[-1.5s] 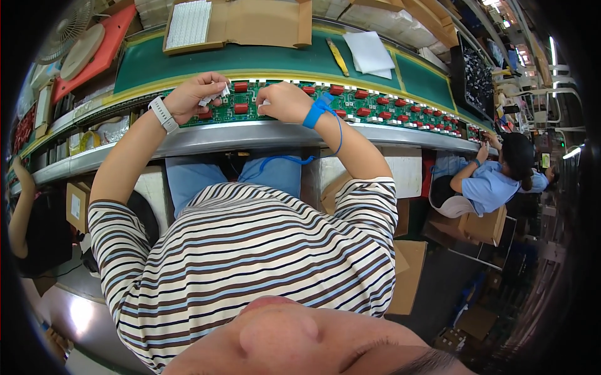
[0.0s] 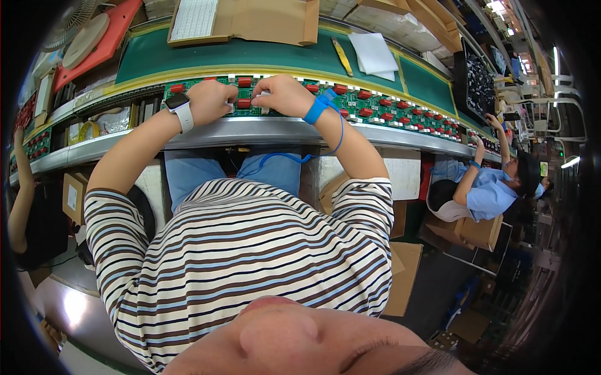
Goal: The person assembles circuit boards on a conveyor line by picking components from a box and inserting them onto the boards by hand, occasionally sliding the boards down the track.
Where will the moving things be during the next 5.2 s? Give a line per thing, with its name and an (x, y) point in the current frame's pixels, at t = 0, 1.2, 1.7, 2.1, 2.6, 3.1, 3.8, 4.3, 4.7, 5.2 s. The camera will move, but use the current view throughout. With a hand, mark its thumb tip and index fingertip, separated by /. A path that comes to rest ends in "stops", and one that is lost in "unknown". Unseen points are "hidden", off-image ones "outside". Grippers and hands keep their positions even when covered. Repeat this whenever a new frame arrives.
handful of small white connectors: (228, 105) (202, 100) (191, 74) (199, 74) (202, 78) (190, 72) (185, 83) (185, 84) (188, 83) (167, 74)
left hand: (227, 108)/(228, 102) (213, 88)/(216, 88) (198, 78)/(196, 76) (201, 79)/(204, 73) (202, 79)/(205, 75) (198, 71)/(204, 66) (192, 67)/(199, 58) (195, 70)/(198, 69) (197, 67)/(207, 60) (167, 68)/(173, 59)
right hand: (254, 104)/(255, 100) (258, 106)/(258, 101) (246, 92)/(247, 86) (220, 62)/(220, 60) (223, 72)/(227, 71) (224, 76)/(227, 75) (227, 74)/(230, 74) (227, 76)/(231, 74) (202, 72)/(205, 66) (197, 75)/(203, 70)

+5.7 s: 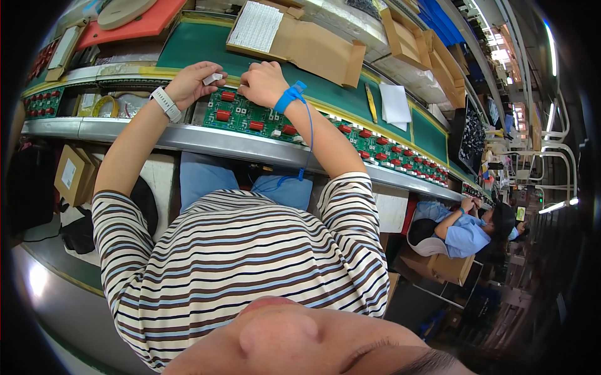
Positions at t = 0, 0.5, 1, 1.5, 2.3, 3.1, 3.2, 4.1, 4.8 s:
handful of small white connectors: (212, 79) (219, 77) (205, 72) (205, 88) (205, 115) (200, 114) (199, 111) hidden hidden
row of small white connectors: hidden hidden hidden hidden hidden (273, 32) (273, 32) (272, 34) (263, 99)
left hand: (215, 65)/(220, 67) (217, 72)/(222, 70) (206, 69)/(213, 65) (200, 82)/(208, 78) (204, 117)/(204, 110) (202, 122)/(201, 109) (200, 119)/(196, 107) (245, 68)/(247, 64) (271, 92)/(270, 100)
right hand: (242, 89)/(246, 86) (242, 93)/(245, 87) (226, 79)/(223, 73) (220, 80)/(223, 77) (221, 83)/(224, 82) (274, 23)/(283, 15) (274, 22)/(284, 13) (267, 42)/(272, 17) (271, 102)/(267, 88)

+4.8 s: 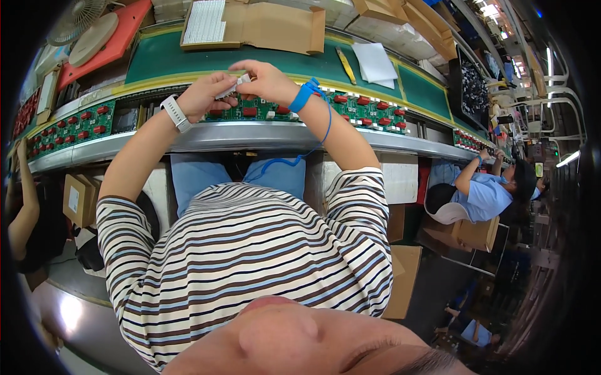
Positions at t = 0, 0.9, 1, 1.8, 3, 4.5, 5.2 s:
row of small white connectors: (232, 87) (261, 102) (262, 101) (263, 104) (260, 108) (200, 94) (154, 93)
left hand: (234, 77)/(237, 86) (234, 109)/(234, 102) (233, 111)/(235, 105) (232, 113)/(234, 108) (233, 112)/(235, 108) (209, 92)/(215, 90) (158, 89)/(164, 84)
right hand: (235, 87)/(231, 75) (262, 103)/(257, 101) (262, 103)/(258, 101) (266, 107)/(262, 100) (263, 111)/(263, 106) (266, 112)/(265, 110) (222, 109)/(229, 102)

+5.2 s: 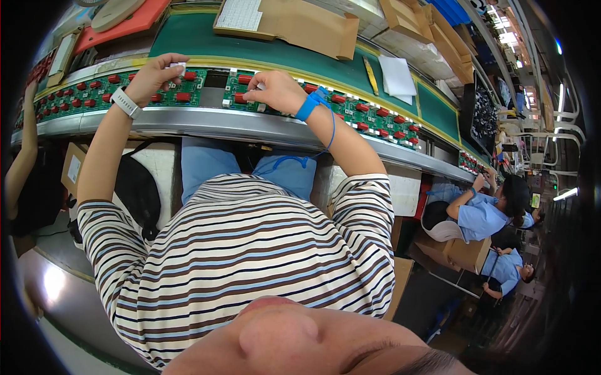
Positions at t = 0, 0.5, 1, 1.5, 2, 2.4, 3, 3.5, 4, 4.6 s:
green circuit board with red capacitors: (257, 92) (256, 92) (256, 92) (256, 92) (255, 90) (294, 97) (377, 119) (384, 123) stops
green circuit board with red capacitors: (175, 88) (175, 88) (175, 88) (175, 88) (170, 88) (172, 86) (178, 86) (231, 91) (237, 90) (237, 90)
green circuit board with red capacitors: (324, 105) (322, 104) (322, 104) (322, 104) (323, 103) (351, 111) (411, 133) stops
row of small white connectors: (177, 71) (173, 75) (175, 76) (181, 80) (176, 62) (178, 65) (177, 67) (234, 70) (224, 52) (230, 55)
left hand: (183, 68)/(189, 63) (177, 70)/(181, 68) (179, 70)/(182, 68) (185, 74)/(188, 74) (180, 64)/(180, 59) (181, 68)/(180, 62) (178, 68)/(178, 63) (234, 75)/(234, 69) (228, 56)/(233, 52) (234, 56)/(236, 51)
right hand: (246, 98)/(253, 92) (253, 103)/(255, 97) (253, 104)/(257, 98) (252, 109)/(255, 103) (213, 107)/(209, 106) (254, 109)/(248, 106) (348, 119)/(347, 116) (316, 86)/(319, 84) (261, 67)/(262, 66) (265, 80)/(265, 74)

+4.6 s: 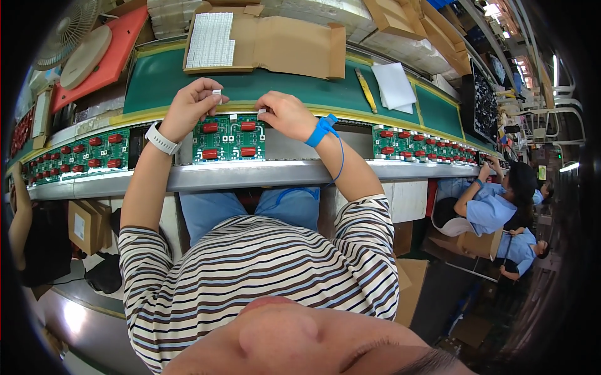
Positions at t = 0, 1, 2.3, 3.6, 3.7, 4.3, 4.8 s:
row of small white connectors: (215, 95) (198, 90) (199, 111) hidden hidden hidden hidden
strip of small white connectors: (231, 53) (231, 53) (231, 53) (231, 50) (240, 48) (249, 107) (269, 150)
left hand: (219, 95)/(222, 88) (205, 85)/(212, 72) (199, 115)/(197, 111) (203, 123)/(205, 101) (205, 98)/(206, 83) (228, 88)/(248, 88) (257, 134)/(260, 133)
right hand: (260, 115)/(259, 109) (217, 95)/(225, 88) (225, 114)/(225, 109) (223, 65)/(229, 43) (232, 63)/(237, 41) (237, 119)/(244, 84) (257, 146)/(248, 129)

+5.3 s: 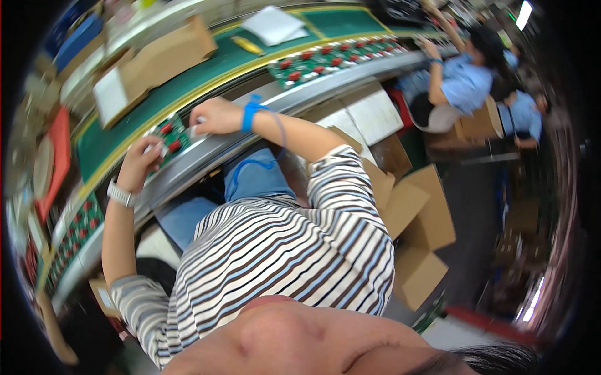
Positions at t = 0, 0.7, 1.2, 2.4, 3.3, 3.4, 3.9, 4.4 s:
green circuit board with red capacitors: (167, 141) (167, 141) (167, 141) (159, 149) (159, 151) (159, 151) (159, 151) (164, 140)
strip of small white connectors: (156, 150) (159, 154) (162, 154) (127, 177) (136, 178) (137, 178) (136, 178) hidden
left hand: (158, 148)/(161, 144) (165, 155)/(160, 150) (165, 157)/(163, 152) (137, 174)/(139, 167) (143, 178)/(140, 171) (143, 177)/(140, 170) (143, 179)/(141, 171) (67, 236)/(65, 234)
right hand: (195, 133)/(194, 126) (188, 141)/(187, 136) (189, 144)/(187, 139) (161, 160)/(161, 156) (144, 151)/(142, 146) (141, 150)/(140, 144) (132, 155)/(130, 144) (139, 190)/(137, 182)

